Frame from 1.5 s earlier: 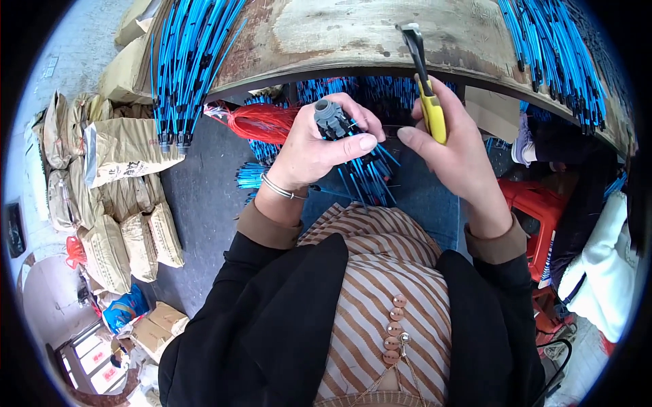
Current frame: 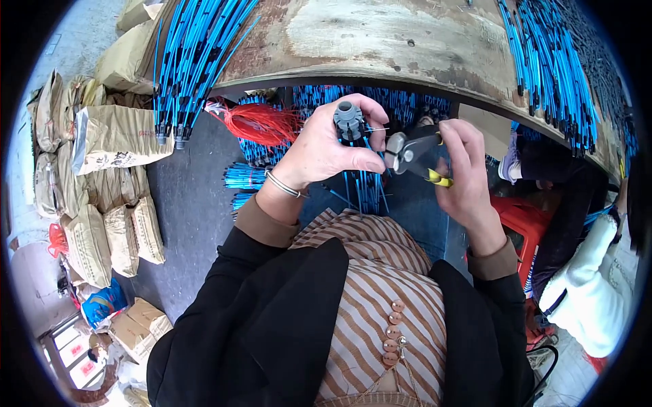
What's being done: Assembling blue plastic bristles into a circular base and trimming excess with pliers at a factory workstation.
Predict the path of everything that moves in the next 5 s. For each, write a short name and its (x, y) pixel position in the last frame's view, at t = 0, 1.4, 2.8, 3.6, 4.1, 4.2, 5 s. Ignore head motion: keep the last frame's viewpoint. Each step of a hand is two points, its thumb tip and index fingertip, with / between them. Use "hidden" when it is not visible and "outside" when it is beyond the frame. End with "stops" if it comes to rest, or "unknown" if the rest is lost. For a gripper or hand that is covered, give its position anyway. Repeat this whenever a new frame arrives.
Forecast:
yellow-handled pliers: (426, 153) (447, 114) (435, 139) (440, 174) (439, 188) (448, 188) (434, 221)
bundle of blue plastic ribs: (362, 169) (369, 173) (367, 166) (365, 171) (366, 170) (367, 171) (372, 182)
left hand: (381, 167)/(385, 121) (395, 174)/(403, 126) (391, 158)/(389, 131) (391, 205)/(400, 161) (387, 209)/(396, 166) (392, 207)/(399, 162) (389, 216)/(402, 180)
right hand: (440, 157)/(436, 122) (425, 165)/(427, 111) (441, 150)/(427, 120) (450, 240)/(435, 191) (458, 254)/(441, 209) (468, 248)/(452, 199) (462, 278)/(425, 225)

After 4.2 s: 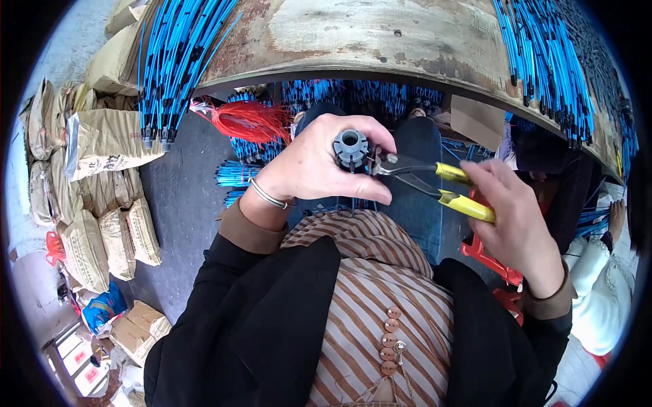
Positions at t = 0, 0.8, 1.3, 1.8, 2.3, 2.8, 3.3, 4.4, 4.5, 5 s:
yellow-handled pliers: (440, 184) (426, 218) (440, 193) (425, 200) (423, 160) (414, 184) (426, 185) (473, 45) (476, 53) (476, 53)
bundle of blue plastic ribs: (354, 168) (360, 178) (365, 177) (348, 173) (351, 164) (347, 160) (351, 163) (359, 147) (371, 144) (394, 167)
left hand: (382, 205)/(389, 157) (378, 214)/(391, 176) (386, 207)/(397, 170) (371, 195)/(380, 161) (363, 183)/(378, 137) (358, 175)/(365, 131) (366, 182)/(372, 151) (378, 171)/(386, 105) (395, 164)/(391, 109) (444, 175)/(442, 119)
right hand: (462, 245)/(445, 195) (456, 277)/(417, 222) (468, 215)/(444, 167) (454, 230)/(435, 197) (441, 196)/(437, 168) (431, 226)/(428, 213) (456, 230)/(448, 209) (482, 63)/(492, 44) (454, 82)/(461, 53) (456, 153)/(470, 128)

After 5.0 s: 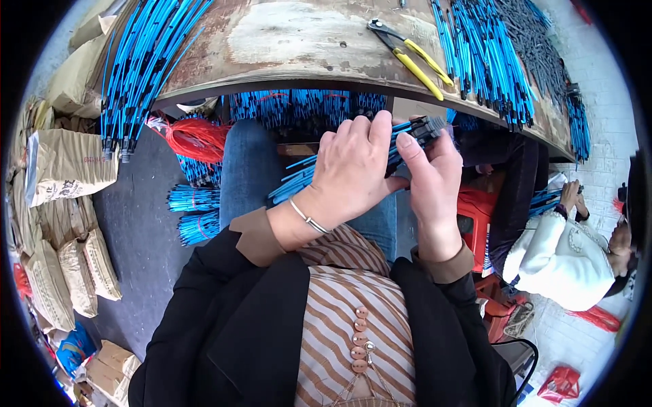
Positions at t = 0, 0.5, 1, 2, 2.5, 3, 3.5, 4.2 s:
bundle of blue plastic ribs: (341, 166) (348, 183) (256, 178) (352, 201) (305, 155) (264, 138) (237, 147) (224, 170)
left hand: (389, 168)/(382, 117) (381, 196)/(379, 135) (144, 173)/(154, 125) (266, 195)/(263, 160) (313, 174)/(307, 137) (248, 140)/(250, 124) (187, 151)/(199, 139) (177, 158)/(193, 158)
right hand: (398, 145)/(409, 123) (408, 167)/(405, 126) (507, 168)/(532, 140) (357, 211)/(358, 185) (309, 168)/(306, 127) (325, 194)/(323, 174) (373, 189)/(369, 175) (328, 193)/(319, 170)

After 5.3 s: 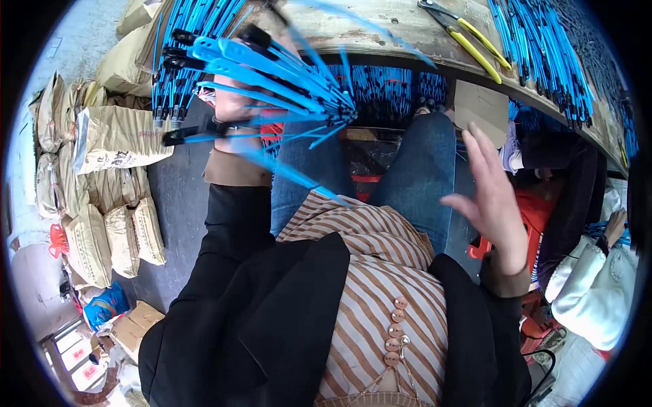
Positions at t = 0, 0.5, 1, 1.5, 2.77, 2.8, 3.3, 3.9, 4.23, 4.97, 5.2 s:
bundle of blue plastic ribs: (275, 81) (353, 165) (386, 154) (386, 163) (373, 142) (373, 140) (368, 136) (358, 153) (353, 164) (335, 168) (336, 166)
gray notched plastic hub: hidden hidden hidden hidden hidden hidden outside outside (313, 22) (334, 148) (337, 142)
left hand: (243, 60)/(262, 48) (348, 166)/(357, 153) (376, 164)/(375, 150) (376, 173)/(379, 169) outside outside outside outside (312, 38)/(313, 8) (324, 158)/(335, 103) (327, 155)/(336, 109)
right hand: (449, 200)/(464, 135) (389, 215)/(401, 107) (376, 183)/(377, 152) (383, 186)/(385, 173) (382, 154)/(381, 139) (382, 153)/(383, 140) (378, 156)/(370, 138) (365, 168)/(359, 147) (361, 176)/(356, 154) (347, 177)/(344, 156) (348, 177)/(346, 154)

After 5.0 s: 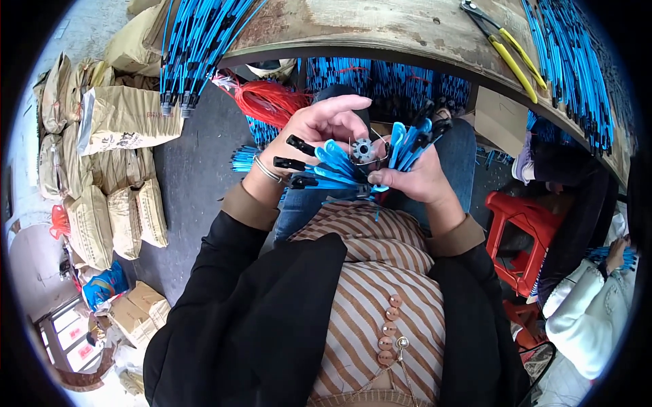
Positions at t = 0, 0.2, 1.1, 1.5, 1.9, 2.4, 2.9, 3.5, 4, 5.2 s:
bundle of blue plastic ribs: (362, 171) (362, 169) (363, 164) (368, 153) (406, 180) (408, 186) (412, 190) (405, 172) (401, 174) (386, 161)
gray notched plastic hub: (363, 151) (368, 145) (370, 140) (371, 135) (402, 163) (404, 165) (412, 171) (404, 155) (403, 162) (387, 151)
left hand: (351, 160)/(368, 102) (354, 158)/(370, 110) (341, 162)/(372, 131) (374, 162)/(379, 129) (401, 175)/(413, 154) (399, 185)/(412, 157) (404, 195)/(422, 168) (398, 173)/(418, 126) (363, 167)/(382, 115) (390, 174)/(378, 146)
right hand: (371, 181)/(371, 158) (373, 181)/(373, 156) (369, 168)/(383, 131) (370, 170)/(385, 134) (457, 164)/(430, 152) (416, 187)/(422, 169) (414, 188)/(420, 162) (413, 183)/(402, 143) (402, 189)/(389, 145) (398, 170)/(400, 150)

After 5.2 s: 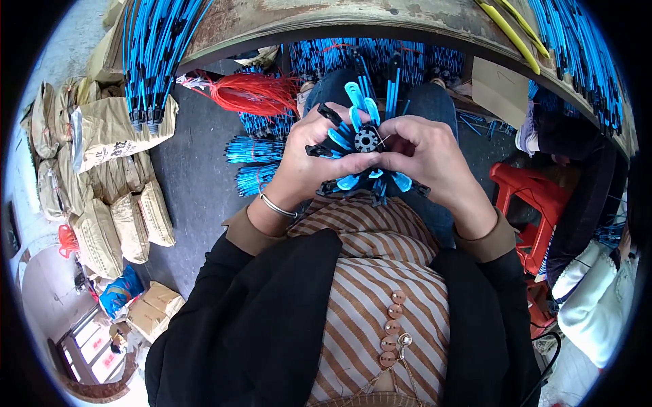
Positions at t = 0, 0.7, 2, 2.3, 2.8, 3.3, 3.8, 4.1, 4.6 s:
yellow-handled pliers: (503, 18) (503, 18) (503, 18) (496, 8) (535, 148) (469, 158) (458, 158) (463, 162) (439, 167)
bundle of blue plastic ribs: (367, 151) (366, 147) (379, 139) (397, 147) (387, 149) (400, 159) (396, 152) (400, 154) (396, 145)
gray notched plastic hub: (367, 139) (368, 140) (368, 131) (385, 144) (372, 147) (386, 158) (385, 151) (387, 152) (381, 141)
left hand: (372, 164)/(355, 135) (371, 160)/(348, 144) (378, 144)/(380, 116) (396, 160)/(402, 134) (389, 170)/(392, 136) (406, 188)/(408, 152) (405, 181)/(409, 145) (407, 181)/(408, 150) (406, 162)/(404, 135)
right hand: (381, 159)/(382, 136) (380, 158)/(365, 132) (418, 144)/(409, 131) (501, 21)/(506, 0) (490, 167)/(487, 102) (478, 153)/(461, 147) (465, 162)/(448, 146) (475, 167)/(456, 146) (442, 176)/(438, 153)

